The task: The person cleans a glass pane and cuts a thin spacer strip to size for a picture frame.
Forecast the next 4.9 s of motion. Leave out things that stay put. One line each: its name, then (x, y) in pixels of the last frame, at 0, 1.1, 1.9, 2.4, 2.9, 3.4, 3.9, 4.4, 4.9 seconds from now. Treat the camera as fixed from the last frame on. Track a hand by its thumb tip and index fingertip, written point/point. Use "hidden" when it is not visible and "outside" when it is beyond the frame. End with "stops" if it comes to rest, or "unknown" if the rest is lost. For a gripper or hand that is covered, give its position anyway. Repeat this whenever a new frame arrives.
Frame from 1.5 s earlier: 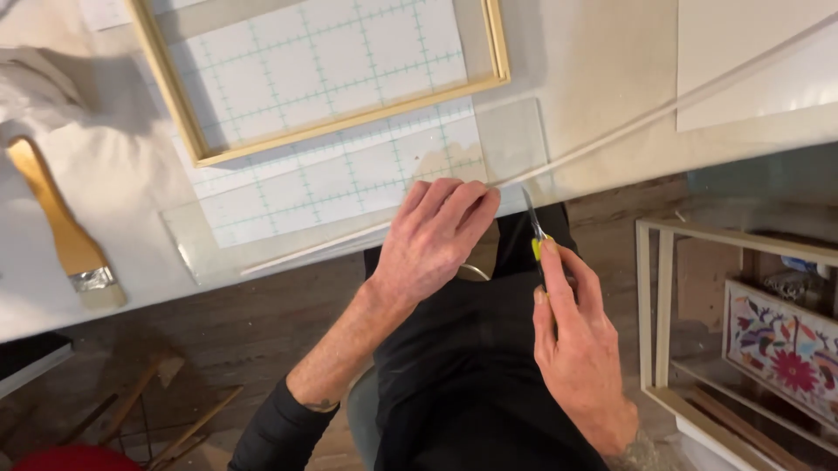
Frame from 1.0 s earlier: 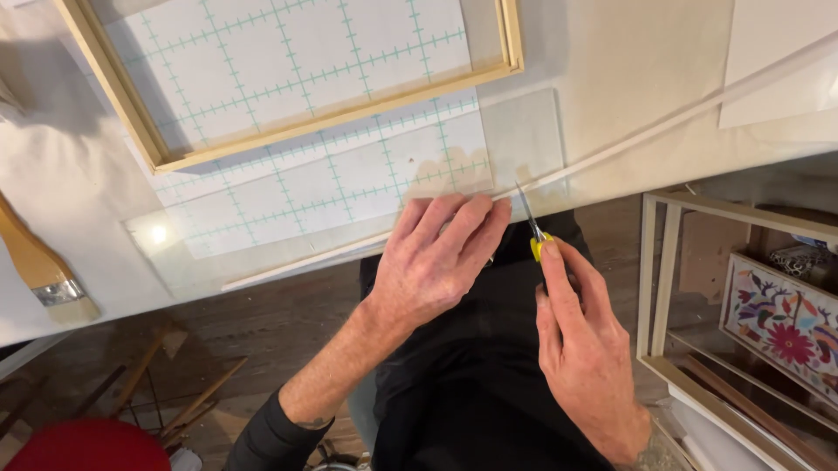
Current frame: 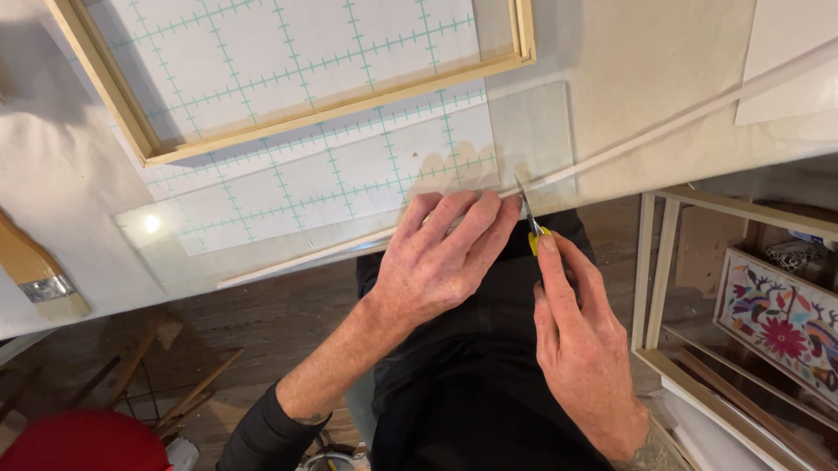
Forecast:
yellow and black utility knife: (537, 243) (539, 242) (539, 238) (536, 242) (537, 241) (674, 171) (669, 161) (690, 192) (524, 356)
short white spacer strip: (369, 239) (370, 243) (369, 240) (368, 245) (367, 239) (364, 259) (362, 322) (343, 416) (415, 340)
long white spacer strip: (694, 114) (721, 133) (723, 130) (722, 131) (725, 123) outside outside outside (696, 145)
left hand: (490, 235)/(508, 199) (492, 240)/(510, 200) (491, 238)/(510, 200) (495, 238)/(509, 204) (494, 237)/(509, 202) (503, 240)/(524, 219) (494, 302)/(517, 282) (470, 340)/(480, 334) (410, 356)/(414, 329)
right hand: (539, 293)/(544, 238) (538, 294)/(546, 241) (536, 292)/(545, 238) (537, 294)/(544, 240) (539, 289)/(554, 239) (676, 188)/(694, 137) (720, 160)/(702, 121) (640, 223)/(675, 153) (521, 331)/(505, 304)

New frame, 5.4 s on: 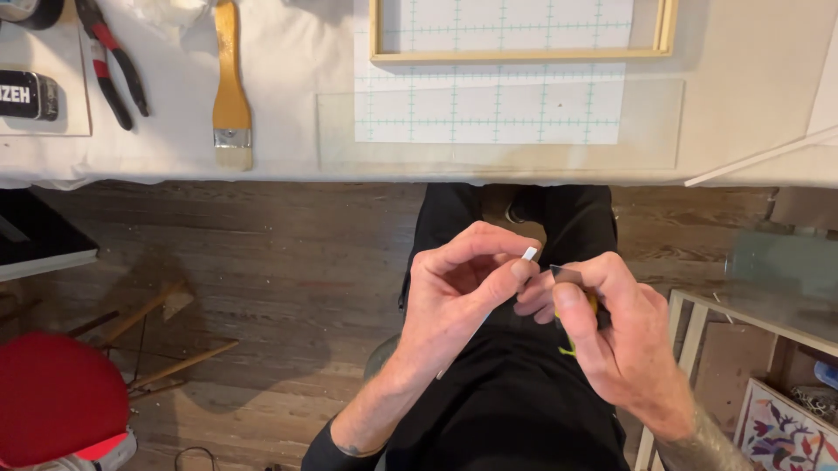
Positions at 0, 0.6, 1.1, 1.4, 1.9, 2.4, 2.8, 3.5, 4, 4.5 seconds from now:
short white spacer strip: (528, 256) (520, 265) (524, 265) (522, 263) (520, 259) (518, 260) (519, 259) (518, 258) (518, 259) (490, 315)
right hand: (564, 280)/(563, 280) (548, 286)/(541, 279) (550, 286)/(543, 278) (549, 283)/(540, 275) (542, 289)/(546, 273) stops

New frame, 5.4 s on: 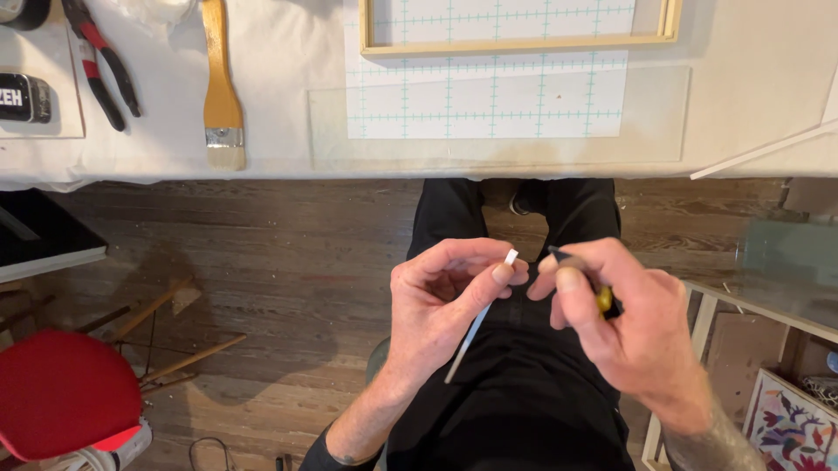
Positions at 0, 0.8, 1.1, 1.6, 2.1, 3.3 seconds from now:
yellow and black utility knife: (601, 297) (578, 315) (567, 329) (546, 337) (543, 338) (507, 328)
short white spacer strip: (478, 322) (430, 252) (455, 270) (442, 267) (440, 269) (403, 292)
left hand: (501, 272)/(507, 251) (482, 302)/(477, 286) (478, 313)/(473, 297) (465, 319)/(452, 307) (452, 320)/(445, 310) (382, 314)/(364, 310)
right hand: (555, 275)/(550, 261) (509, 297)/(514, 285) (499, 311)/(504, 297) (487, 319)/(493, 307) (484, 321)/(489, 306) (461, 306)/(467, 299)

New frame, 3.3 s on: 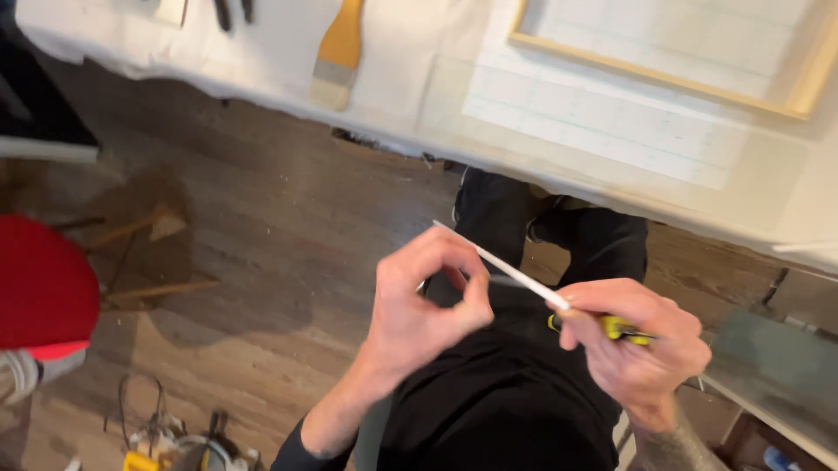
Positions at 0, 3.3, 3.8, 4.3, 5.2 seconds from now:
yellow and black utility knife: (615, 328) hidden (591, 296) (659, 337) (644, 352)
short white spacer strip: (504, 267) hidden (489, 266) (584, 305) (629, 341)
left hand: (484, 282)/(473, 273) (368, 121)/(361, 113) (506, 264)/(521, 232) (594, 315)/(604, 299) (627, 345)/(635, 331)

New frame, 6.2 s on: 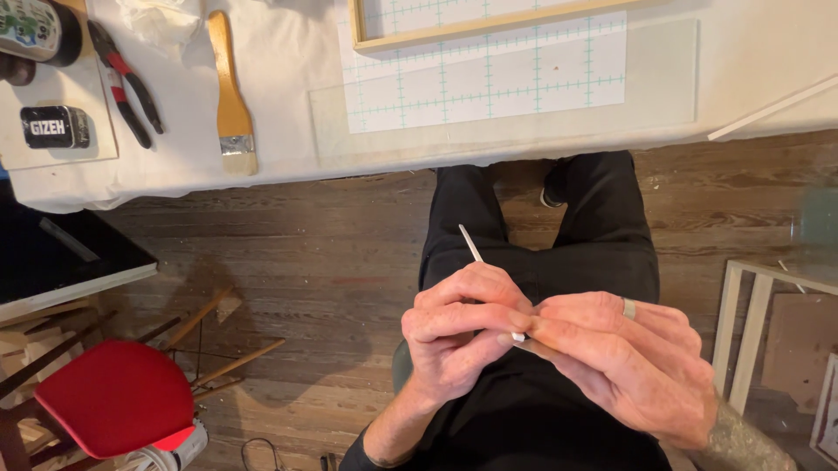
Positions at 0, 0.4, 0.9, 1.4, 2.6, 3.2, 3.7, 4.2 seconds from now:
yellow and black utility knife: (534, 340) (534, 347) (538, 341) (538, 342) (541, 330) (545, 332) (544, 324) (555, 324)
short white spacer strip: (475, 254) (472, 249) (446, 251) (462, 253) (412, 259) (394, 264) (389, 271) (406, 277)
left hand: (522, 335)/(520, 317) (521, 332)/(519, 318) (521, 326)/(519, 312) (522, 330)/(518, 318) (518, 320)/(515, 302) (522, 328)/(519, 309) (519, 322)/(516, 305) (529, 322)/(527, 305)
right hand: (530, 343)/(546, 322) (523, 329)/(544, 311) (534, 335)/(543, 311) (535, 332)/(550, 318) (542, 323)/(548, 303) (547, 325)/(551, 300) (546, 318)/(550, 295) (540, 313)/(555, 294)

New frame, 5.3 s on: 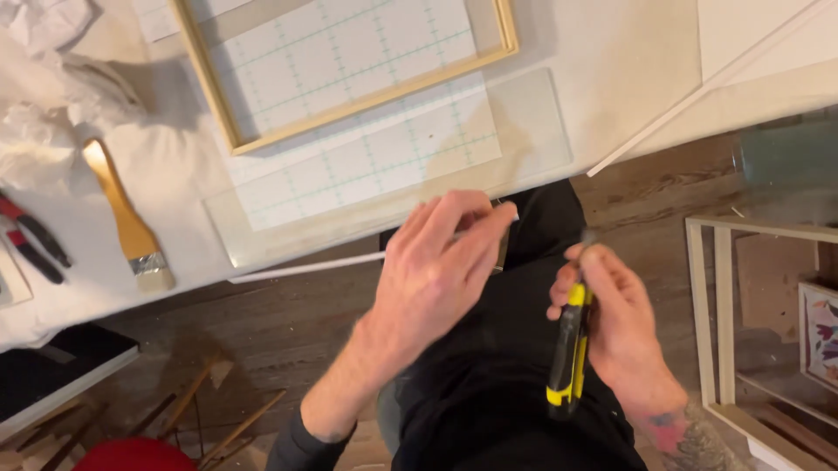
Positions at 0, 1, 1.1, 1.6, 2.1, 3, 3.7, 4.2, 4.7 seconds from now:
yellow and black utility knife: (572, 334) (563, 225) (559, 223) (547, 217) (542, 208) (554, 210) (555, 211) (554, 213) (558, 206)
short white spacer strip: (367, 258) (401, 191) (403, 189) (402, 189) (403, 191) (404, 194) (401, 197) stops
left hand: (497, 235)/(507, 209) (501, 184)/(514, 155) (501, 186)/(514, 155) (507, 192)/(518, 159) (509, 196)/(520, 161) (508, 203)/(520, 166) stops
right hand: (593, 256)/(573, 258) (548, 233)/(559, 185) (546, 233)/(555, 186) (540, 232)/(544, 186) (532, 226)/(535, 179) (536, 233)/(533, 185) (541, 241)/(536, 185) (541, 238)/(535, 186) (542, 231)/(539, 177)

